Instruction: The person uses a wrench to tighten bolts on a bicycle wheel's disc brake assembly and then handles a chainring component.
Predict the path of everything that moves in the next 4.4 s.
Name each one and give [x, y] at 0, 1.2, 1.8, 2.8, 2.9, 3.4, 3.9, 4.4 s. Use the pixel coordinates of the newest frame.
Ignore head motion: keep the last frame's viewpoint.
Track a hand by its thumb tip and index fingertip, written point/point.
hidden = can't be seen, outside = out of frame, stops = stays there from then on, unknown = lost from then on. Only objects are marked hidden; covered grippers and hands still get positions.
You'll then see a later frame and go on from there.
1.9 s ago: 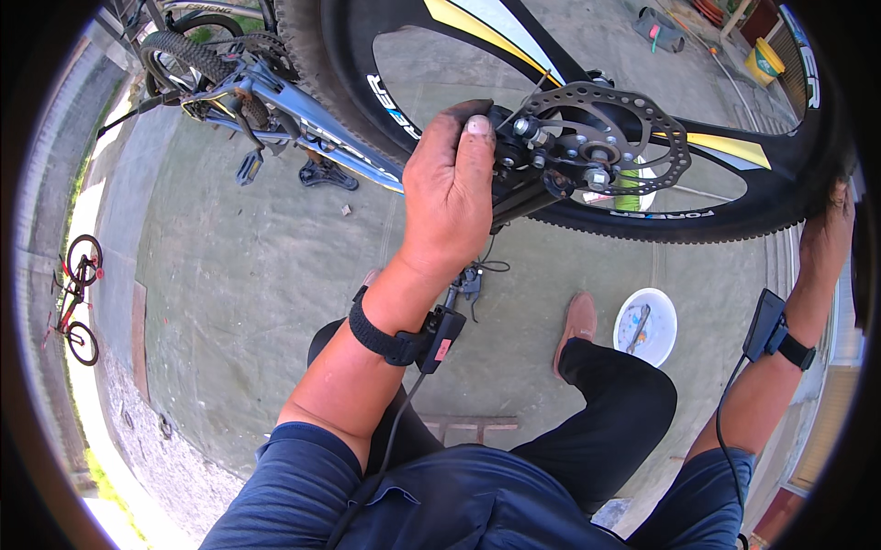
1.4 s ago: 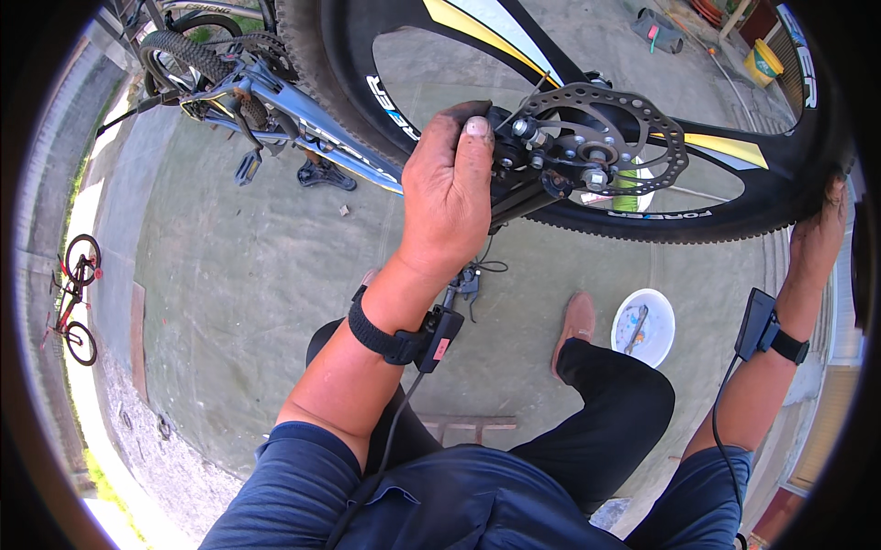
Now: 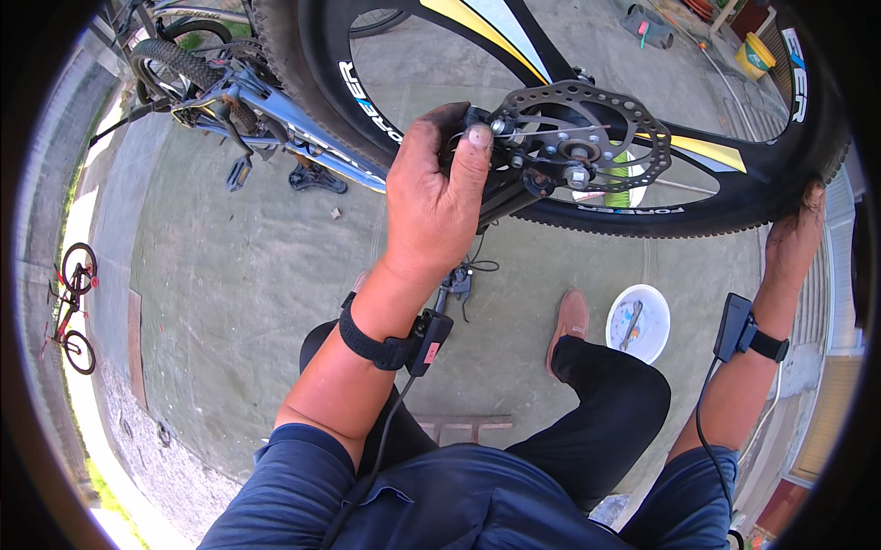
black bicycle front wheel with disc rotor: [571, 126] [549, 125] [451, 95] stops
left hand: [481, 128]/[467, 115] [434, 171]/[436, 156] [430, 232]/[430, 240] [487, 328]/[479, 329] [488, 332]/[480, 333] [496, 339]/[489, 336] stops
right hand: [815, 187]/[806, 164] [818, 175]/[813, 156] [654, 342]/[653, 342] [628, 395]/[626, 396] [619, 395]/[620, 399] [609, 390]/[612, 398] [622, 340]/[626, 336] [607, 345]/[620, 339]

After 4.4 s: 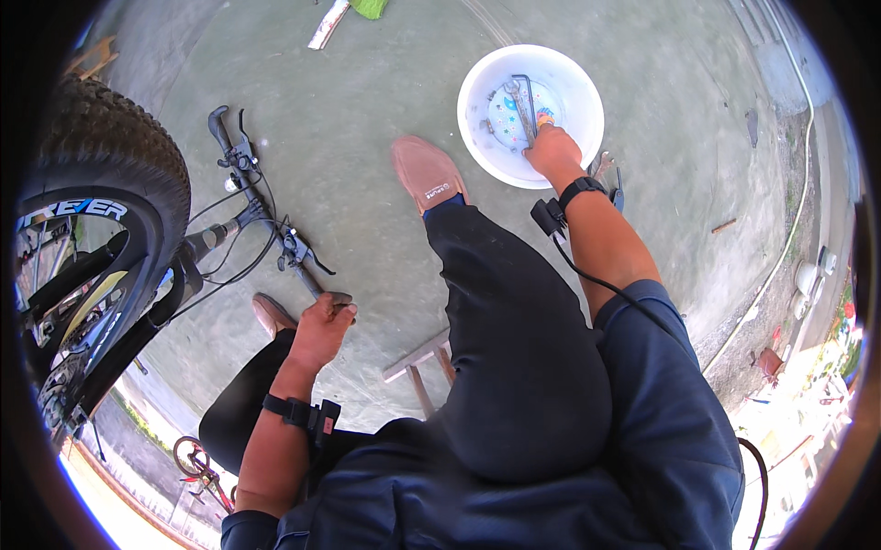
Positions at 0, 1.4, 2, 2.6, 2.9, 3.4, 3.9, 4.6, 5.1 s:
silver open-end wrench: [523, 114] [195, 491] [192, 508] [236, 493] [251, 424] [136, 332] [60, 392] [39, 322] [133, 306]
left hand: [350, 309]/[348, 302] [186, 519]/[173, 493] [194, 532]/[179, 509] [256, 516]/[254, 501] [257, 452]/[265, 435] [128, 397]/[125, 383] [144, 374]/[147, 349] [167, 380]/[171, 359] [168, 373]/[176, 354]
right hand: [530, 153]/[546, 130] outside/[186, 547] outside outside/[179, 521] [177, 459]/[186, 430] [153, 397]/[170, 357] unknown

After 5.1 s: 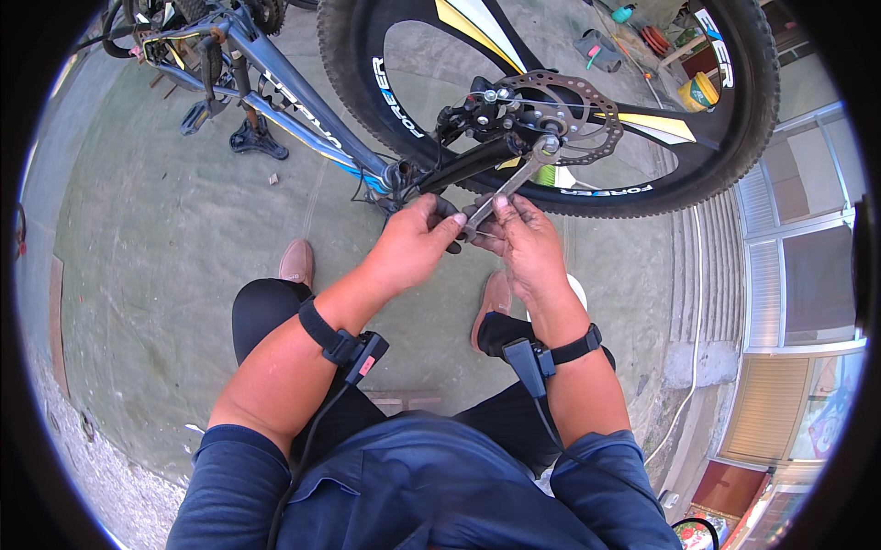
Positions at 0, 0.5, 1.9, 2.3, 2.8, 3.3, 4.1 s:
silver open-end wrench: [509, 186] [494, 189] [586, 137] [595, 158] [513, 179] [605, 188] [587, 171]
left hand: [454, 214]/[454, 216] [411, 175]/[434, 192] [463, 189]/[446, 162] [483, 176]/[469, 141] stops
right hand: [502, 199]/[487, 199] [508, 190]/[488, 179] [630, 132]/[639, 129] [621, 171]/[624, 168] [507, 189]/[485, 193] [623, 211]/[615, 198] [600, 190]/[601, 185]

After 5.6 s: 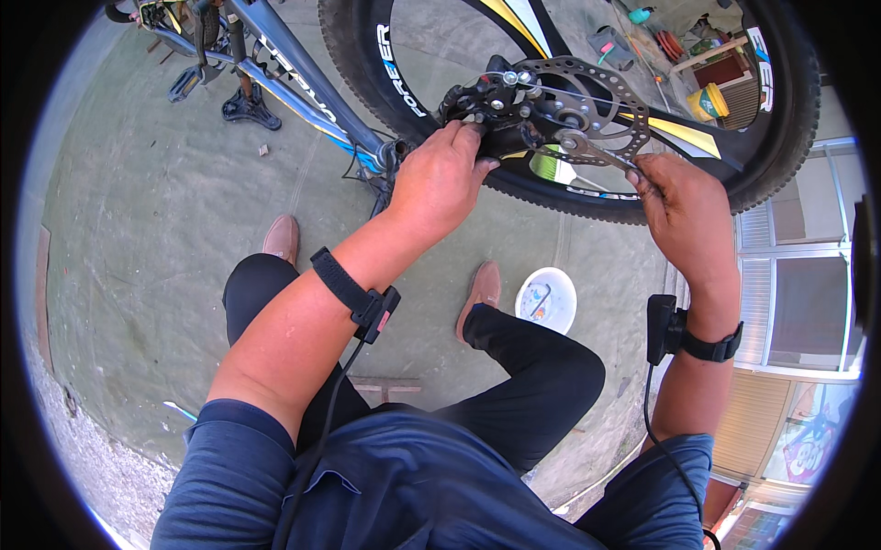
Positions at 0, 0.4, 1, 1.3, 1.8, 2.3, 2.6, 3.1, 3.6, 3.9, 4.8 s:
silver open-end wrench: [614, 161] [530, 172] [621, 181] [617, 161] [570, 184] [597, 191] [612, 167] [599, 170] [587, 176] [583, 178] [563, 168]
right hand: [639, 179]/[643, 176] [526, 176]/[508, 178] [638, 202]/[636, 190] [642, 180]/[643, 169] [566, 190]/[553, 192] [600, 209]/[601, 207] [626, 186]/[630, 182] [603, 179]/[614, 191] [586, 181]/[591, 199] [581, 184]/[582, 197] [561, 179]/[562, 191]

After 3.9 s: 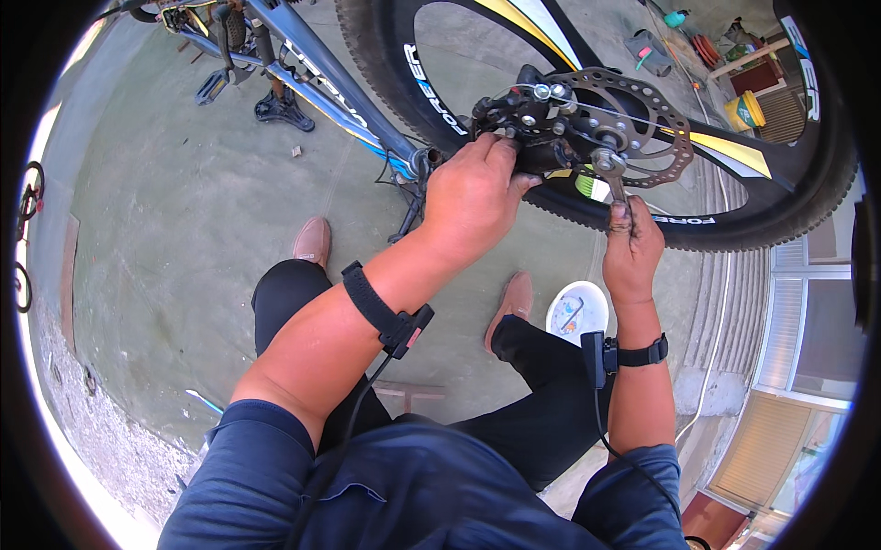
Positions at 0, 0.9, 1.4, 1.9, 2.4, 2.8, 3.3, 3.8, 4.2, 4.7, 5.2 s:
silver open-end wrench: [618, 195] [598, 184] [570, 213] [615, 310] [781, 259] [764, 187] [747, 169] [600, 149] [582, 162] [586, 165] [607, 163]
left hand: [530, 179]/[511, 148] [523, 174]/[505, 148] [494, 195]/[480, 169] [454, 142]/[425, 140] unknown
right hand: [616, 202]/[617, 215] [595, 197]/[597, 208] [570, 227]/[574, 225] [630, 326]/[629, 327] [784, 267]/[775, 278] [774, 196]/[765, 204] [756, 174]/[747, 173] [620, 158]/[601, 152] [602, 173]/[580, 166] [607, 177]/[587, 172] [634, 172]/[618, 169]

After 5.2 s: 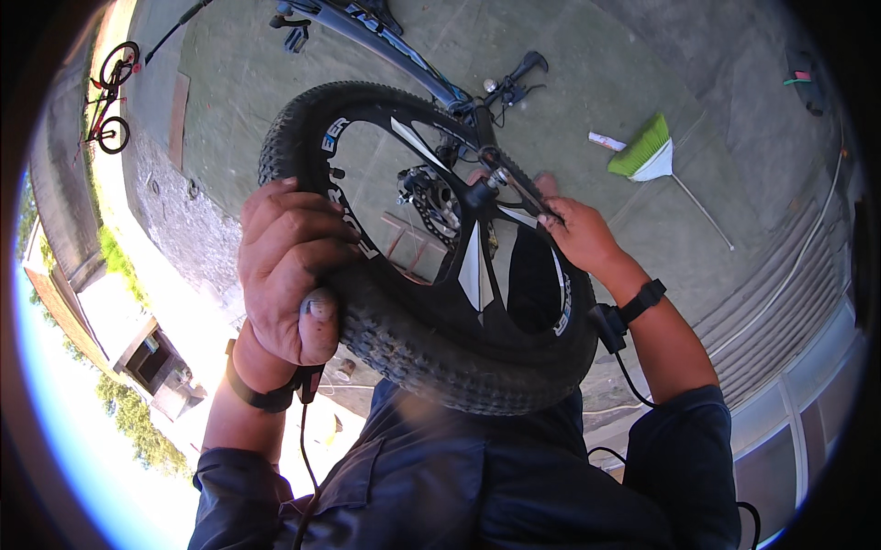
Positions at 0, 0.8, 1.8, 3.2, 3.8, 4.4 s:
black bicycle front wheel with disc rotor: [465, 214] [448, 210] [455, 207] [452, 210] [453, 209] [434, 215]
left hand: [341, 293]/[347, 253] [347, 293]/[348, 256] [343, 297]/[346, 259] [371, 312]/[364, 271] [366, 312]/[360, 270] [377, 309]/[369, 273]
right hand: [542, 218]/[542, 205] [556, 233]/[556, 228] [546, 203]/[538, 190] [558, 207]/[550, 195] [536, 200]/[530, 188] [542, 214]/[537, 208]

